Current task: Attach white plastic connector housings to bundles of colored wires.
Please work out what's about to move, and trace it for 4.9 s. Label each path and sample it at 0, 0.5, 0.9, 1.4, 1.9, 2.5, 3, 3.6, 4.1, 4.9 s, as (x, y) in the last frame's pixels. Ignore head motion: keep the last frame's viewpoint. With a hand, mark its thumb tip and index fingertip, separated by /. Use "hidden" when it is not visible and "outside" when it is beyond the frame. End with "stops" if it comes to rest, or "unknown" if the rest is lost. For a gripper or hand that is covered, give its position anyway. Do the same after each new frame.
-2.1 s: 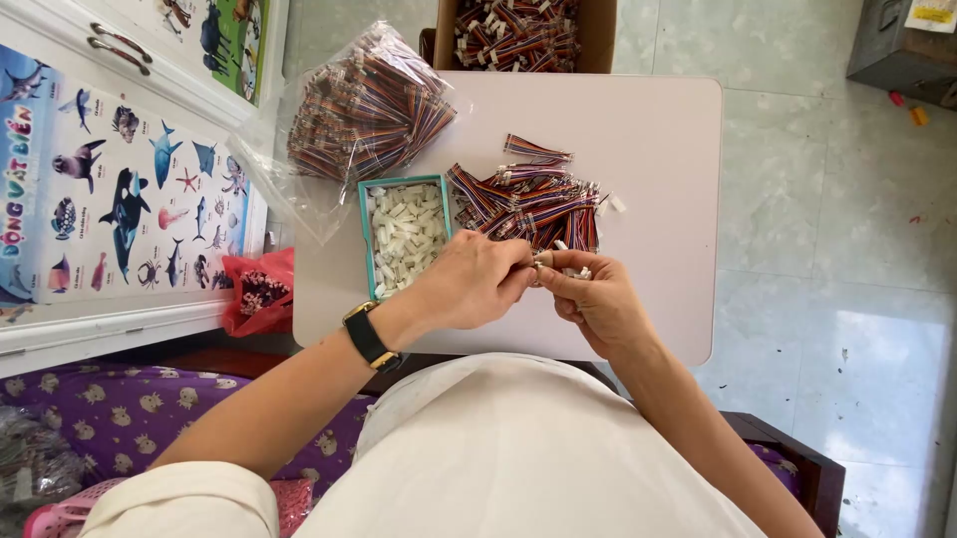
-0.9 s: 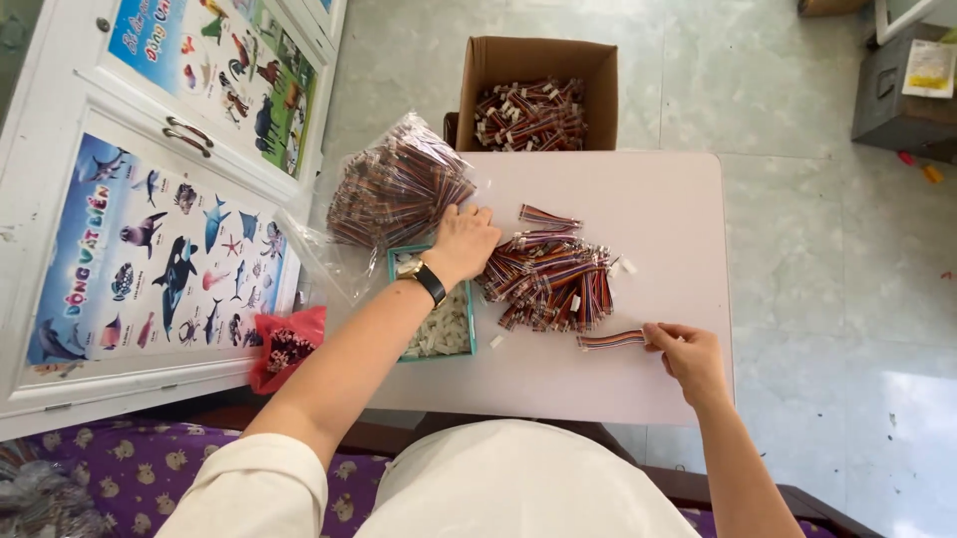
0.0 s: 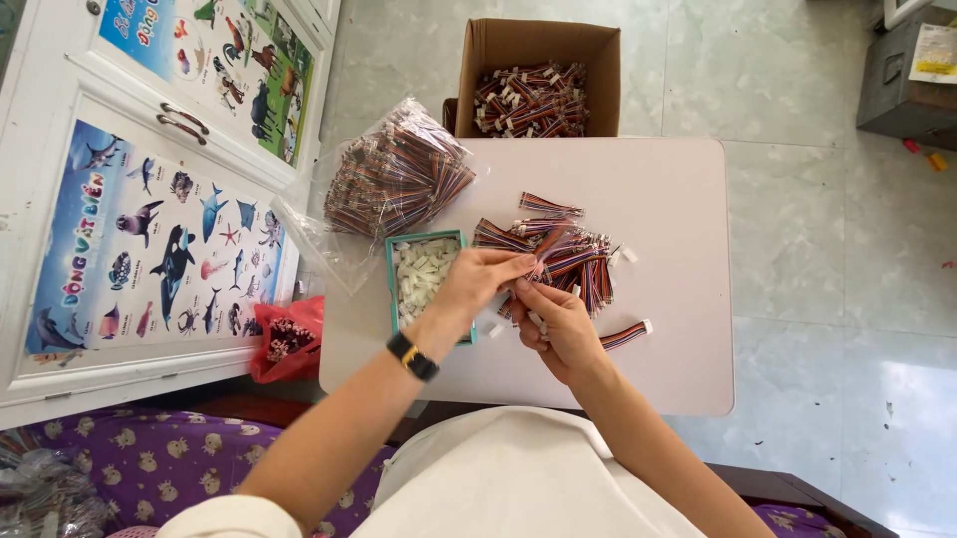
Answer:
colored wire bundle: (547, 248) (534, 286) (538, 331) (516, 323) (519, 342) (495, 338) (502, 338) (501, 336) (505, 336) (564, 324)
handful of white connector housings: (537, 321) (571, 320) (605, 319) (584, 315) (586, 332) (603, 345) (611, 347) (611, 350) (616, 354) (620, 332)
left hand: (537, 258)/(537, 263) (539, 255)/(555, 254) (560, 316)/(573, 317) (544, 296)/(553, 296) (544, 330)/(556, 324) (539, 339)/(548, 338) (546, 339)/(553, 341) (547, 337)/(557, 335) (550, 336)/(559, 337) (561, 328)/(566, 349)
right hand: (526, 285)/(513, 291) (551, 327)/(545, 330) (577, 279)/(565, 285) (589, 270)/(563, 268) (565, 311)/(555, 285) (573, 326)/(563, 308) (583, 327)/(572, 308) (580, 327)/(571, 307) (580, 330)/(572, 313) (570, 326)/(573, 312)

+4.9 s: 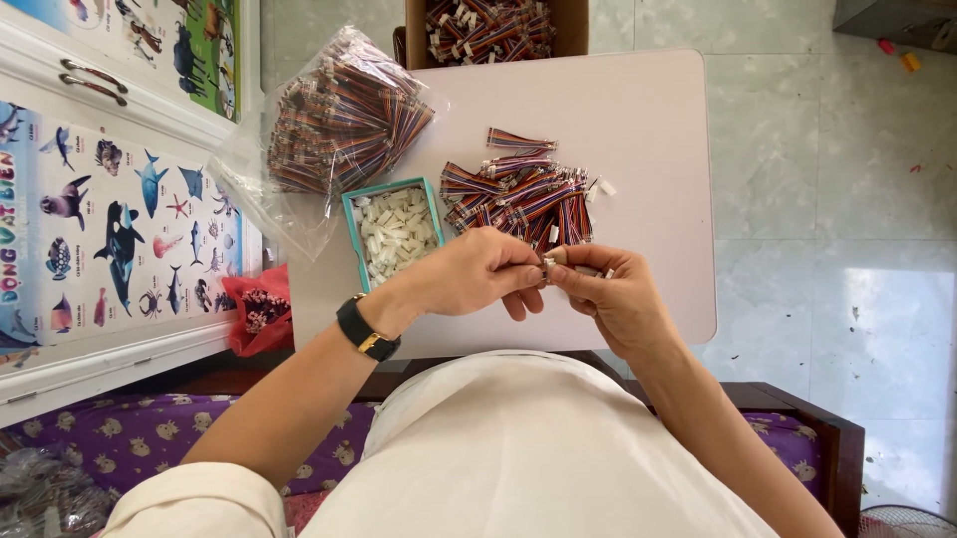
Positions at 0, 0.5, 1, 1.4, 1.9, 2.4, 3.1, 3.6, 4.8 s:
colored wire bundle: (540, 272) (542, 262) (581, 272) (607, 248) stops
colored wire bundle: hidden hidden hidden (544, 239) (533, 256) (533, 287) (497, 293) (488, 296) (469, 301)
handful of white connector housings: (601, 273) (602, 271) hidden hidden hidden (599, 276) (573, 267) (558, 274) (572, 287)
left hand: (537, 277)/(545, 298) (539, 271)/(535, 288) (526, 221)/(519, 200) (533, 243)/(537, 240) (546, 245)/(554, 245) (553, 268)/(568, 269) (527, 270)/(536, 271) (517, 276)/(524, 273) (509, 292)/(513, 295)
right hand: (548, 273)/(550, 258) (553, 270)/(556, 255) (614, 268)/(616, 263) (551, 228)/(537, 251) (524, 295)/(522, 302) (564, 223)/(552, 234) (564, 239)/(543, 230) (538, 253)/(527, 237) (544, 268)/(530, 251)

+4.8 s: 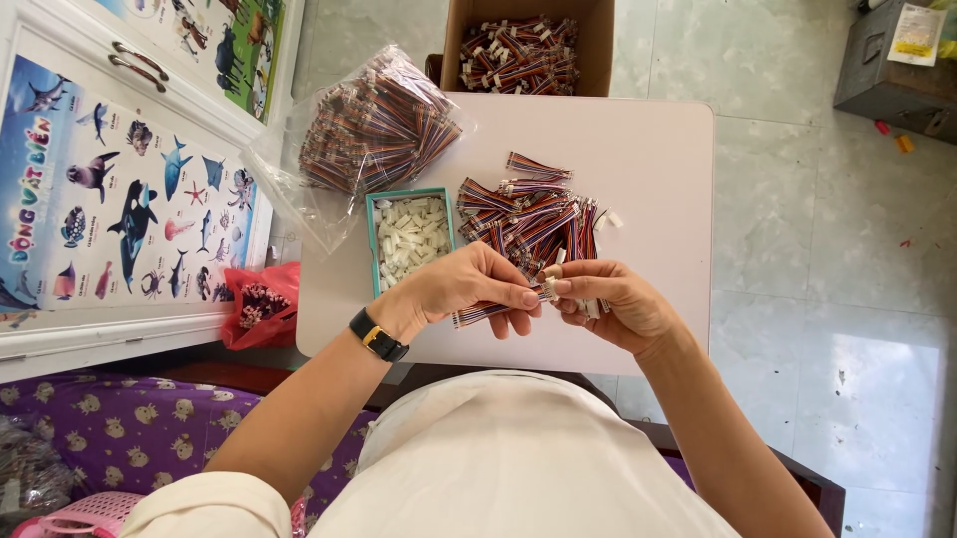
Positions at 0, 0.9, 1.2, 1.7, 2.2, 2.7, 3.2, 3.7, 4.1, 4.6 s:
colored wire bundle: (490, 309) (491, 304) (492, 305) (493, 299) (499, 307) (551, 284) (554, 272) (564, 263) (568, 271) (588, 277)
handful of white connector housings: (589, 306) (593, 311) (600, 313) (607, 318) hidden hidden hidden (600, 310) (601, 318) (619, 330)
left hand: (533, 304)/(535, 307) (537, 302)/(538, 305) (538, 303)/(544, 300) (540, 296)/(545, 296) (548, 302)/(547, 306) (545, 291)/(543, 306) (552, 278)/(551, 297) (558, 270)/(563, 271) (569, 287)/(560, 285) (586, 296)/(583, 295)
right hand: (564, 285)/(552, 268) (569, 288)/(553, 269) (572, 289)/(557, 270) (571, 294)/(562, 275) (568, 292)/(565, 276) (562, 281)/(562, 269) (563, 276)/(564, 264) (575, 272)/(572, 262) (576, 280)/(574, 271) (598, 288)/(596, 277)

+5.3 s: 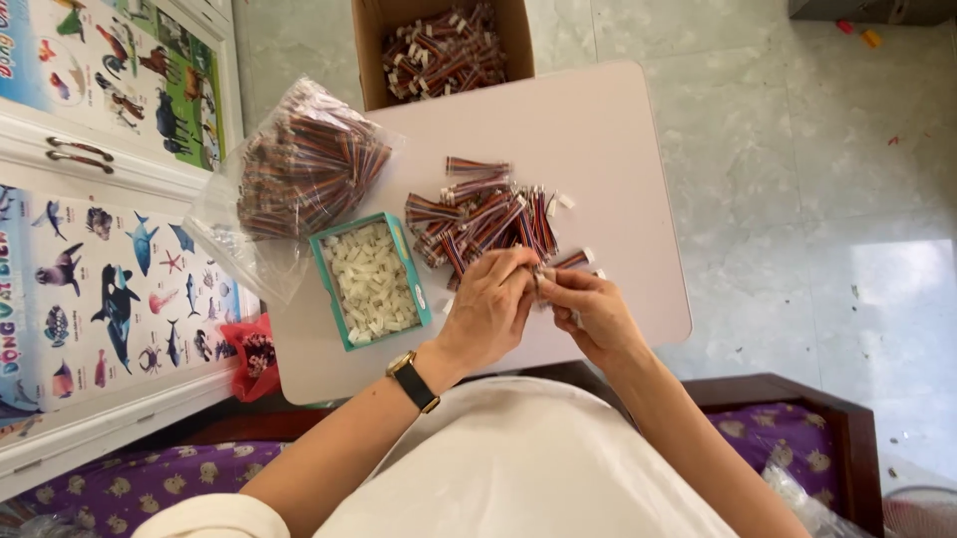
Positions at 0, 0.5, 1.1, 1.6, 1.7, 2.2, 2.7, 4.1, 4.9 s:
colored wire bundle: (535, 273) (566, 303) hidden hidden hidden hidden hidden hidden hidden
colored wire bundle: (478, 167) (478, 167) (509, 207) (461, 254) (465, 250) (458, 308) (455, 324) (432, 289) (409, 296)
handful of white connector housings: (574, 317) (552, 296) (526, 272) hidden hidden hidden hidden (516, 277) (515, 276)
left hand: (530, 294)/(526, 296) (452, 193)/(447, 190) (497, 234)/(488, 236) (477, 269)/(489, 262) (479, 268)/(487, 258) (484, 285)/(496, 282) (476, 291)/(491, 291) (454, 283)/(467, 285) (448, 286)/(455, 289)
right hand: (540, 282)/(541, 275) (604, 278)/(611, 284) (508, 223)/(493, 234) (486, 297)/(481, 295) (485, 300)/(478, 299) (480, 261)/(472, 256) (473, 267)/(471, 272) (489, 264)/(475, 250) (493, 260)/(477, 243)

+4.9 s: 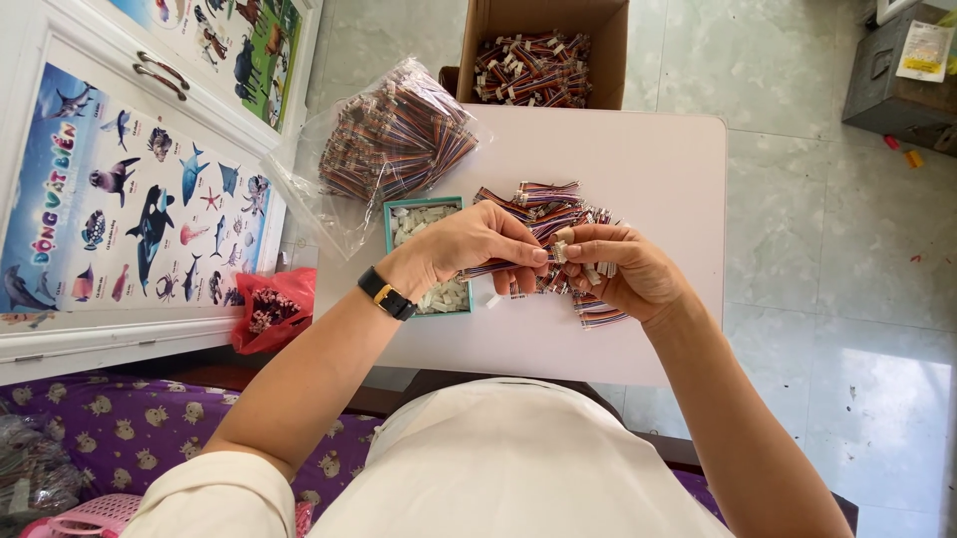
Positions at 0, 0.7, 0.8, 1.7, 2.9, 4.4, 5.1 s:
colored wire bundle: (498, 265) (499, 272) (499, 270) (539, 257) (548, 263) (546, 255) (556, 260)
right hand: (577, 253)/(565, 233) (575, 258)/(564, 241) (573, 257)/(563, 240) (547, 257)/(551, 246) (559, 264)/(559, 252) (556, 261)/(557, 249) (568, 262)/(564, 253)

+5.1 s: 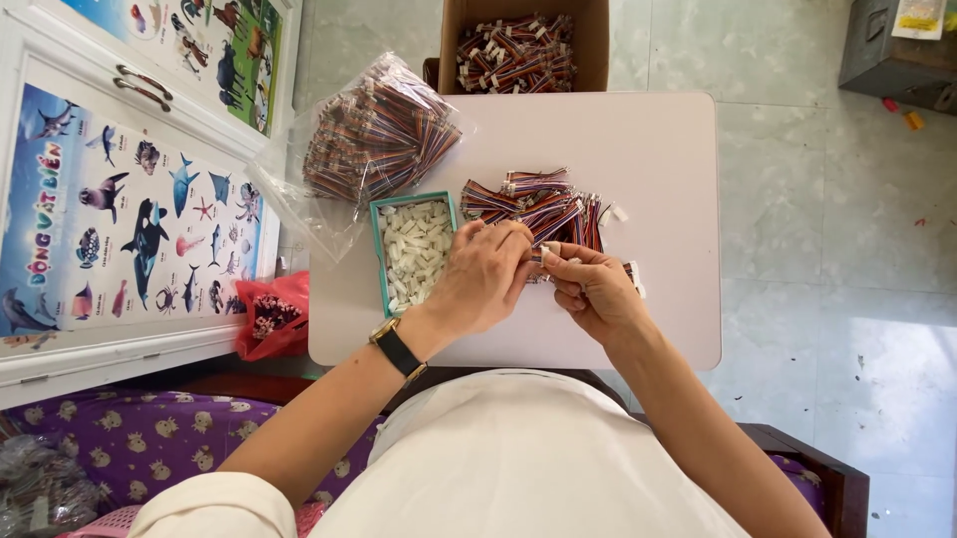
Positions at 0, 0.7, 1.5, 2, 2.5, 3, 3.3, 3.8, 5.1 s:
colored wire bundle: (535, 256) (550, 271) (620, 279) (620, 279) hidden hidden hidden hidden hidden
colored wire bundle: hidden hidden (523, 271) (514, 274) (506, 286) (500, 302) (534, 278) (484, 301) (540, 272)
handful of white connector housings: hidden hidden hidden hidden hidden (566, 294) (582, 301) (591, 300) (586, 273)
left hand: (532, 266)/(524, 261) (542, 254)/(546, 257) (528, 259)/(520, 255) (518, 238)/(532, 236) (529, 264)/(537, 264) (534, 282)/(542, 287) (539, 286)/(545, 293) (530, 293)/(531, 300) (538, 277)/(547, 291)
right hand: (548, 256)/(545, 247) (576, 269)/(574, 257) (531, 281)/(527, 279) (541, 304)/(531, 297) (551, 241)/(545, 241) (552, 273)/(542, 259) (555, 279)/(545, 262) (560, 284)/(551, 266) (547, 276)/(553, 263)

